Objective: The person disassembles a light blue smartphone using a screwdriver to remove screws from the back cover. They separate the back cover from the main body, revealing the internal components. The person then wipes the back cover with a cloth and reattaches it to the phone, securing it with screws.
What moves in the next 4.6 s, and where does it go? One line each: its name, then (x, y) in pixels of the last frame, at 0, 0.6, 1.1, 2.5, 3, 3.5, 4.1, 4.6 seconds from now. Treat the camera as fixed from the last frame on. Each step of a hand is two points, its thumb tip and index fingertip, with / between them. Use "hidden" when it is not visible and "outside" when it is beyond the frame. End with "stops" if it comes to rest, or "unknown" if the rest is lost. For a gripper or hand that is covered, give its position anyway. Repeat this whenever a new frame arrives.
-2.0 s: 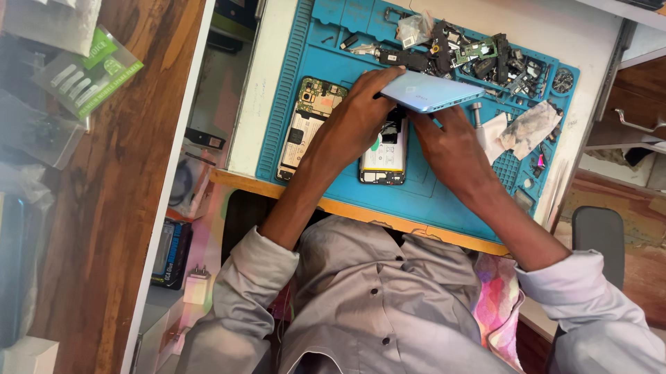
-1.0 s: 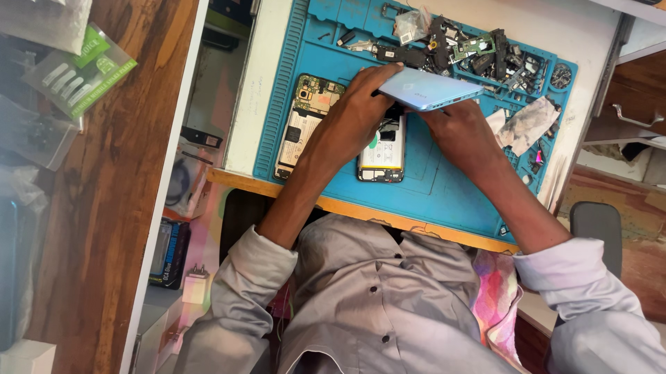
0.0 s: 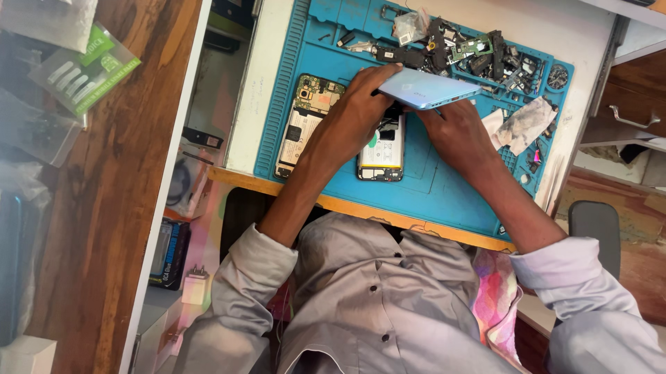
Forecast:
small silver screwdriver: hidden hidden hidden hidden (476, 134) (515, 110) (461, 136) (474, 97)
left hand: (376, 106)/(392, 97) (379, 105)/(393, 98) (380, 106)/(395, 95) (385, 107)/(388, 106) (383, 110)/(387, 110) (379, 113)/(380, 118) (388, 109)/(394, 107) (386, 111)/(397, 104)
right hand: (425, 117)/(411, 105) (409, 115)/(410, 97) (410, 118)/(405, 103) (431, 103)/(430, 86) (476, 133)/(488, 112) (509, 121)/(550, 77) (461, 143)/(470, 95) (456, 112)/(485, 65)

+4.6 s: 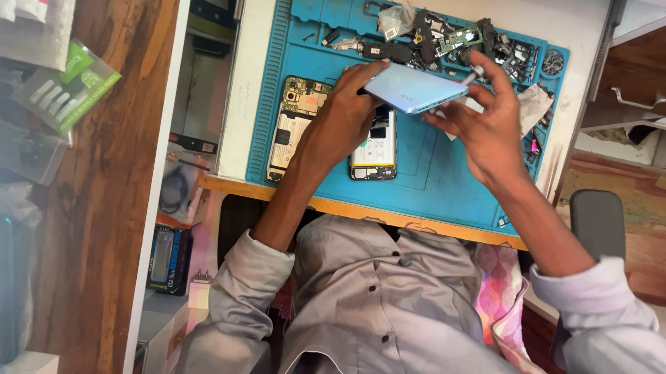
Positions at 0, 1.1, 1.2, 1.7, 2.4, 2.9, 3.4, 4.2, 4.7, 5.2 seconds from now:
small silver screwdriver: (461, 87) (441, 68) (441, 68) (440, 69) (440, 68) (443, 68) (448, 72) stops
left hand: (373, 107)/(384, 99) (375, 103)/(377, 103) stops
right hand: (444, 103)/(471, 53) (420, 84)/(454, 36) (421, 85)/(454, 37) (419, 82)/(453, 37) (419, 81)/(452, 36) (422, 85)/(456, 39) (436, 88)/(455, 46) (429, 87)/(454, 45) (430, 93)/(459, 46) (429, 93)/(459, 45)

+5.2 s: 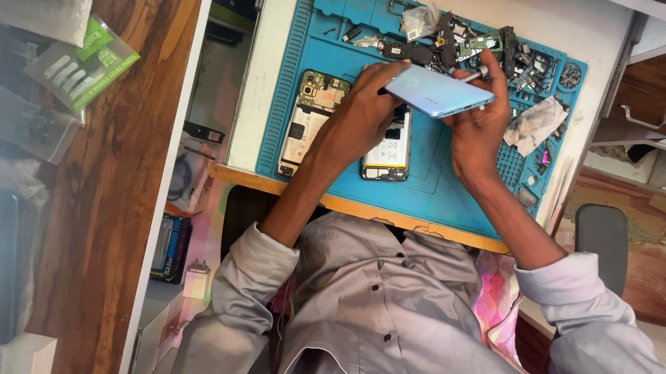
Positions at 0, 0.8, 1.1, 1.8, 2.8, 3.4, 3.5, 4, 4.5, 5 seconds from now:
light blue phone back cover: (437, 91) (438, 92) (438, 92) (437, 91) (423, 59) (424, 64) (425, 66) (427, 74) (427, 77) (430, 85)
small silver screwdriver: (469, 78) (469, 78) (472, 77) (473, 78) (442, 96) (429, 98) (434, 94) (454, 81) (451, 86) (467, 76)
left hand: (392, 108)/(392, 108) (391, 107)/(391, 109) (392, 108)/(394, 108) (391, 108)/(394, 107) (394, 95)/(405, 74) (388, 98)/(401, 75) (390, 97)/(402, 74) (388, 102)/(398, 85) (391, 103)/(398, 88) (390, 105)/(395, 98)
right hand: (449, 98)/(484, 52) (451, 98)/(484, 52) (454, 96)/(490, 54) (458, 96)/(496, 57) (450, 100)/(469, 63) (430, 105)/(429, 80) (440, 101)/(451, 65) (452, 88)/(499, 53) (447, 89)/(492, 52) (442, 93)/(485, 48)

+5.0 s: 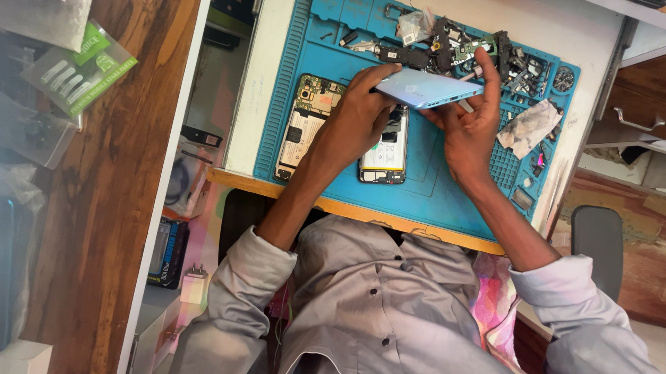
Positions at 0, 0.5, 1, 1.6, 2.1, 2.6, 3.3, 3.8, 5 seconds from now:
light blue phone back cover: (428, 88) (427, 88) (427, 90) (425, 89) (425, 90) (425, 90) (424, 91) (420, 78) (417, 70)
small silver screwdriver: (464, 79) (463, 79) (465, 80) (465, 80) (464, 80) (464, 80) (469, 83) (440, 97) (430, 104)
left hand: (388, 108)/(393, 101) (386, 112)/(395, 102) (383, 113)/(398, 101) (386, 111)/(394, 104) (401, 118)/(401, 104) (403, 128)/(404, 101) (401, 128)/(403, 102) (406, 127)/(401, 86) (402, 127)/(402, 81)
right hand: (440, 96)/(482, 52) (440, 99)/(477, 53) (439, 93)/(475, 55) (439, 93)/(474, 56) (436, 95)/(474, 56) (435, 96)/(473, 56) (432, 104)/(486, 59) (450, 100)/(460, 66) (430, 105)/(422, 88)

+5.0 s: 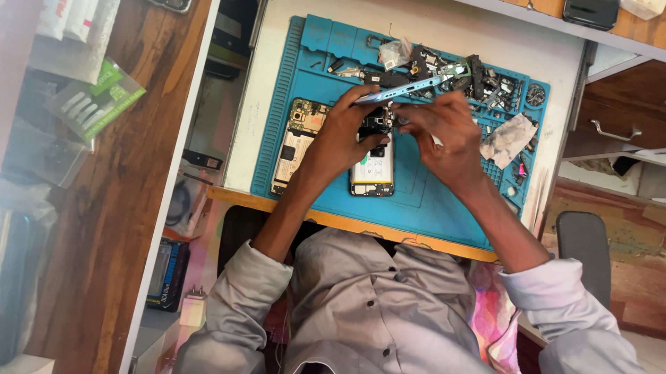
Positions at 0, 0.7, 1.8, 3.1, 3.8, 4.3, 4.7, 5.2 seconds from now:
light blue phone back cover: (398, 90) (397, 86) (398, 89) (377, 130) (378, 139) (377, 148) stops
small silver screwdriver: (409, 119) (408, 116) (402, 118) (447, 134) stops
left hand: (387, 142)/(385, 101) (388, 145)/(381, 99) (388, 145)/(381, 101) (373, 142)/(376, 133) (375, 138)/(358, 79) (366, 145)/(362, 101) stops
right hand: (411, 121)/(401, 106) (415, 119)/(410, 98) (400, 124)/(403, 98) (414, 136)/(403, 136) (387, 152)/(404, 100) (382, 160)/(400, 98) (386, 160)/(401, 105) (386, 157)/(399, 99)

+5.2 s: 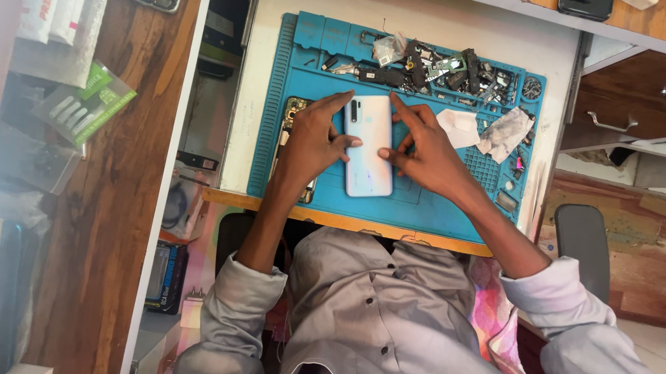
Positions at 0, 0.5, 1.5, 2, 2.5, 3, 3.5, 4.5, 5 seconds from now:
light blue phone back cover: (368, 145) (367, 144) (412, 155) (422, 162) (435, 138) (409, 140) (390, 127) (421, 131) (428, 95)
opened phone body with yellow-edged battery: hidden hidden (416, 147) (428, 152) (435, 148) (441, 145) (410, 156) (395, 160) (395, 160)
left hand: (357, 143)/(352, 94) (349, 139)/(357, 85) (394, 155)/(396, 131) (401, 166)/(403, 148) (442, 200)/(410, 104) (418, 184)/(390, 109) (393, 158)/(372, 95) (409, 163)/(415, 121) (411, 100)/(422, 83)
right hand: (381, 153)/(393, 94) (375, 142)/(386, 108) (424, 167)/(429, 143) (447, 164)/(439, 152) (489, 119)/(466, 112) (443, 131)/(446, 99) (417, 145)/(426, 109) (454, 130)/(451, 111) (473, 112)/(477, 120)

